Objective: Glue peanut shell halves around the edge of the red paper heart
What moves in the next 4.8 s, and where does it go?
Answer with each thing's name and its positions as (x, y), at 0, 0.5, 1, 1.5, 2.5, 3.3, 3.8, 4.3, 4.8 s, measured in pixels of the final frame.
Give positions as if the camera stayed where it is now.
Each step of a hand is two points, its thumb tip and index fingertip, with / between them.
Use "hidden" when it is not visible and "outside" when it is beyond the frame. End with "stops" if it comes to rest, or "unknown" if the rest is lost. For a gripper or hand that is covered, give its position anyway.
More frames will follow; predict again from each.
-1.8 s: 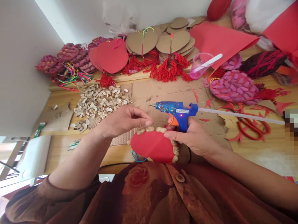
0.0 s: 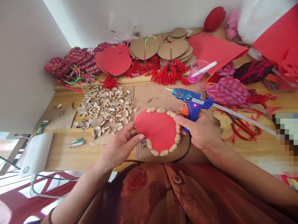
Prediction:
blue hot glue gun: (192, 101) (231, 120) (230, 118) (215, 122) (186, 103) stops
red paper heart edged with peanut shells: (157, 131) (177, 140) (163, 134) (160, 135) (157, 131) stops
peanut shell half: (144, 115) (144, 115) (144, 115) (144, 115) (144, 115) (144, 115) (144, 115) (143, 115) (157, 114)
left hand: (147, 135)/(148, 121) (163, 132)/(166, 124) (150, 122)/(153, 112) (145, 131)/(144, 115) (145, 144)/(141, 143) (135, 118)/(139, 109) (137, 118)/(137, 116) (140, 114)/(139, 113) (155, 114)/(154, 113)
right hand: (172, 114)/(177, 114) (212, 127)/(210, 128) (211, 123)/(210, 127) (202, 129)/(197, 130) (177, 108)/(176, 110) (174, 110)/(177, 113) stops

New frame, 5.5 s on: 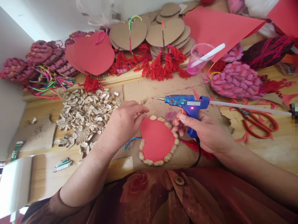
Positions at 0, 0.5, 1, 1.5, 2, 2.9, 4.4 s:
peanut shell half: (153, 118) (154, 118) (153, 118) (145, 108) (147, 104) stops
left hand: (145, 113)/(148, 113) (153, 118)/(156, 117) (140, 115)/(141, 119) (144, 110)/(147, 99) (140, 104)/(144, 96) (152, 118)/(158, 108) (154, 116)/(157, 114)

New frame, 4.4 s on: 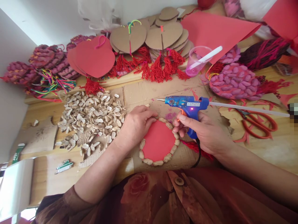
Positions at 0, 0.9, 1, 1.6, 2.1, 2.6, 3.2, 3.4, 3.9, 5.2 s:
blue hot glue gun: (189, 105) (188, 106) (188, 105) (192, 108) (185, 110) (191, 120) (187, 123) stops
peanut shell half: hidden hidden hidden (149, 120) (140, 117) (144, 117) (145, 120) stops
left hand: (154, 118)/(158, 116) (154, 119)/(158, 116) (154, 118)/(157, 118) (150, 118)/(155, 119) (139, 114)/(140, 112) (146, 117)/(147, 115) (146, 120)/(146, 117) (146, 120)/(147, 119) stops
right hand: (177, 116)/(180, 121) (177, 117)/(180, 120) (177, 116)/(180, 119) (179, 119)/(179, 122) (175, 120)/(175, 121) (182, 129)/(185, 144) (178, 131)/(183, 140) (177, 131)/(182, 141) (178, 133)/(179, 143) (177, 132)/(188, 149)

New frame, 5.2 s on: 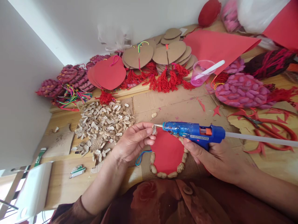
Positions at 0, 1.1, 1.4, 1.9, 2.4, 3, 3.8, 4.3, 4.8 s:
blue hot glue gun: (195, 133) (193, 132) (196, 133) (191, 139) (191, 140) (191, 141) (191, 140) (191, 140) (191, 137)
peanut shell half: (154, 130) (153, 129) (151, 128) (149, 126) (150, 126) (150, 127) (150, 127) (150, 127) (145, 125)
left hand: (155, 131)/(154, 128) (154, 130)/(151, 129) (152, 128)/(151, 129) (150, 127)/(149, 128) (151, 127)/(149, 128) (151, 128)/(150, 128) (150, 127)/(150, 129) (150, 127)/(150, 131) (145, 125)/(145, 130)
right hand: (185, 141)/(197, 158) (184, 140)/(194, 155) (185, 140)/(193, 156) (183, 147)/(196, 162) (182, 148)/(197, 162) (183, 148)/(195, 161) (182, 147)/(194, 160) (182, 148)/(196, 160) (182, 146)/(187, 155)

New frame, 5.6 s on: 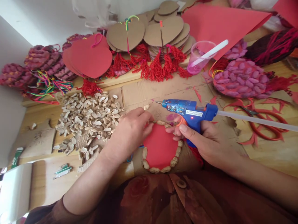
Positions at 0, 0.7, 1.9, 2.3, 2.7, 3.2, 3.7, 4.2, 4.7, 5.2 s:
left hand: (150, 123)/(152, 123) (150, 123)/(152, 124) (144, 124)/(149, 117) (147, 123)/(151, 121) (148, 123)/(152, 123) (148, 122)/(151, 124) (141, 122)/(147, 115) (150, 122)/(153, 121) stops
right hand: (176, 124)/(173, 127) (174, 127)/(171, 128) (173, 127)/(170, 125) (173, 126)/(168, 127) (173, 126)/(169, 126) (172, 125)/(169, 125) (172, 124)/(168, 126) (172, 124)/(169, 125) stops

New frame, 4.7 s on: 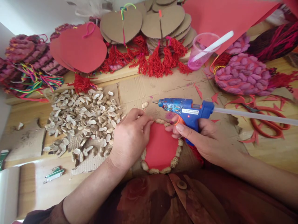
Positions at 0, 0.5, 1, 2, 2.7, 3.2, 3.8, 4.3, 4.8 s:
blue hot glue gun: (187, 111) (186, 111) (187, 110) (187, 111) (185, 111) (189, 108) (191, 109) (201, 107) (197, 109)
left hand: (149, 120)/(152, 121) (150, 120)/(152, 121) (136, 121)/(142, 115) (144, 121)/(148, 121) (143, 123)/(149, 122) (143, 121)/(150, 120) (142, 134)/(153, 119) (108, 131)/(113, 123) (123, 162)/(122, 149)
right hand: (173, 123)/(170, 123) (172, 124)/(169, 122) (173, 123)/(169, 125) (173, 123)/(172, 126) (171, 125)/(169, 124) (177, 120)/(175, 118) (177, 124)/(179, 120) (181, 117)/(184, 116) (182, 122)/(182, 117)

